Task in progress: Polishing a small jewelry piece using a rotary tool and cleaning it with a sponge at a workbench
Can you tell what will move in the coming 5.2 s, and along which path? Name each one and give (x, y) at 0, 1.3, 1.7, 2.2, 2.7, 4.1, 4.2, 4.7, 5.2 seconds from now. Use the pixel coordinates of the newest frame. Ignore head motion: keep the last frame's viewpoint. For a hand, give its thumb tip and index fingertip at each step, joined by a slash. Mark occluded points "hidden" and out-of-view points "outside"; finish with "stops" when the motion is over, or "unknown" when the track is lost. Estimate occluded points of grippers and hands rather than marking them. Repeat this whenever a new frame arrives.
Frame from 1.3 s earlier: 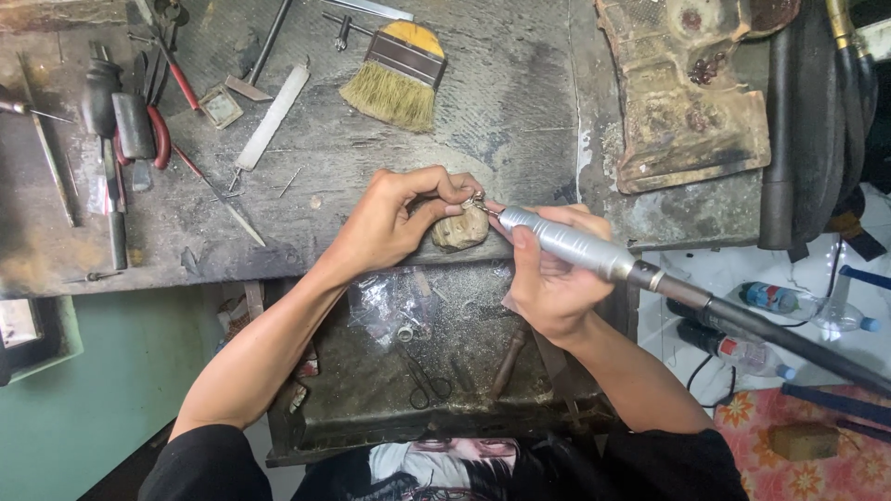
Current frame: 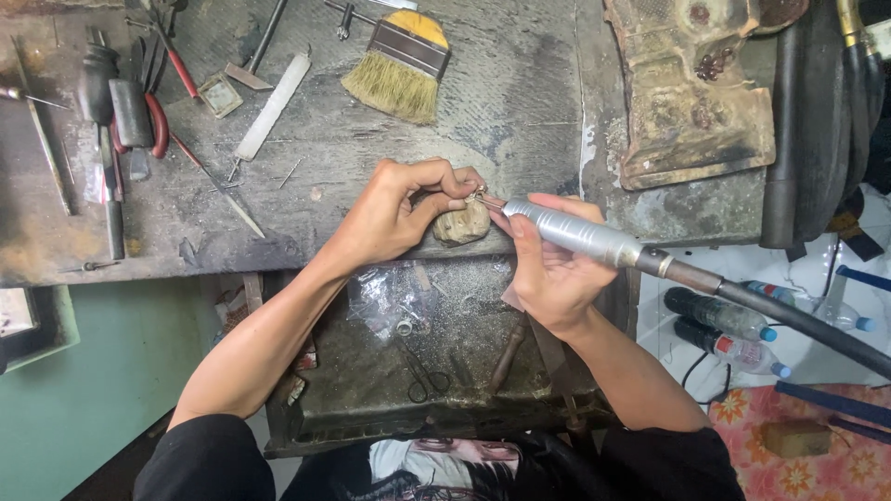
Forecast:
silver rotary tool handpiece: (576, 234) (632, 242) (613, 246) (580, 238) (575, 239) (557, 243) (558, 243) (556, 246) (560, 240)
left hand: (465, 202)/(463, 204) (466, 196)/(474, 188) (463, 199)/(469, 193) (468, 203)/(466, 197) (466, 202)/(465, 197) (464, 200)/(461, 202) stops
right hand: (515, 215)/(537, 196) (593, 239)/(635, 215) (567, 231)/(620, 224) (534, 224)/(579, 218) (529, 230)/(573, 226) (513, 221)/(538, 208) stops

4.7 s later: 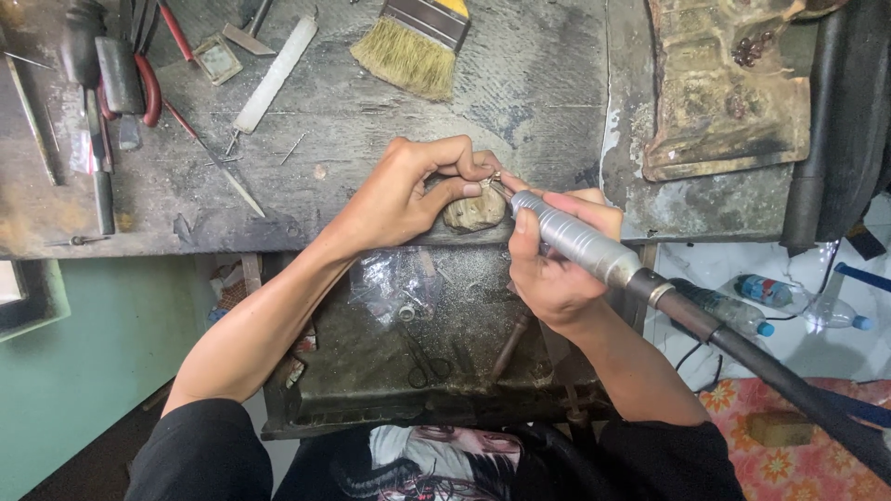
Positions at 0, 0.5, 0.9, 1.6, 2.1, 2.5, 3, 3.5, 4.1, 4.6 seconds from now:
silver rotary tool handpiece: (576, 239) (581, 232) (605, 245) (593, 242) (591, 240) (605, 231) (611, 225) (621, 222) (608, 211) (605, 217)
small silver ring: (489, 180) (489, 178) (490, 175) (475, 171) (474, 171) (471, 171) (471, 172) (476, 169) (489, 176) (490, 177)
left hand: (482, 185)/(479, 190) (482, 188)/(477, 190) (479, 186)/(482, 176) (479, 188)/(489, 145) (479, 189)/(486, 147) (480, 196)/(480, 149) (479, 196)/(479, 151) (474, 189)/(480, 150) (480, 182)/(473, 184) (480, 183)/(466, 186)
right hand: (527, 211)/(556, 198) (529, 206)/(559, 194) (555, 221)/(591, 206) (545, 219)/(576, 207) (544, 221)/(579, 205) (558, 219)/(621, 213) (558, 216)/(623, 207) (593, 219)/(632, 205) (576, 212)/(646, 209) (572, 212)/(640, 214)

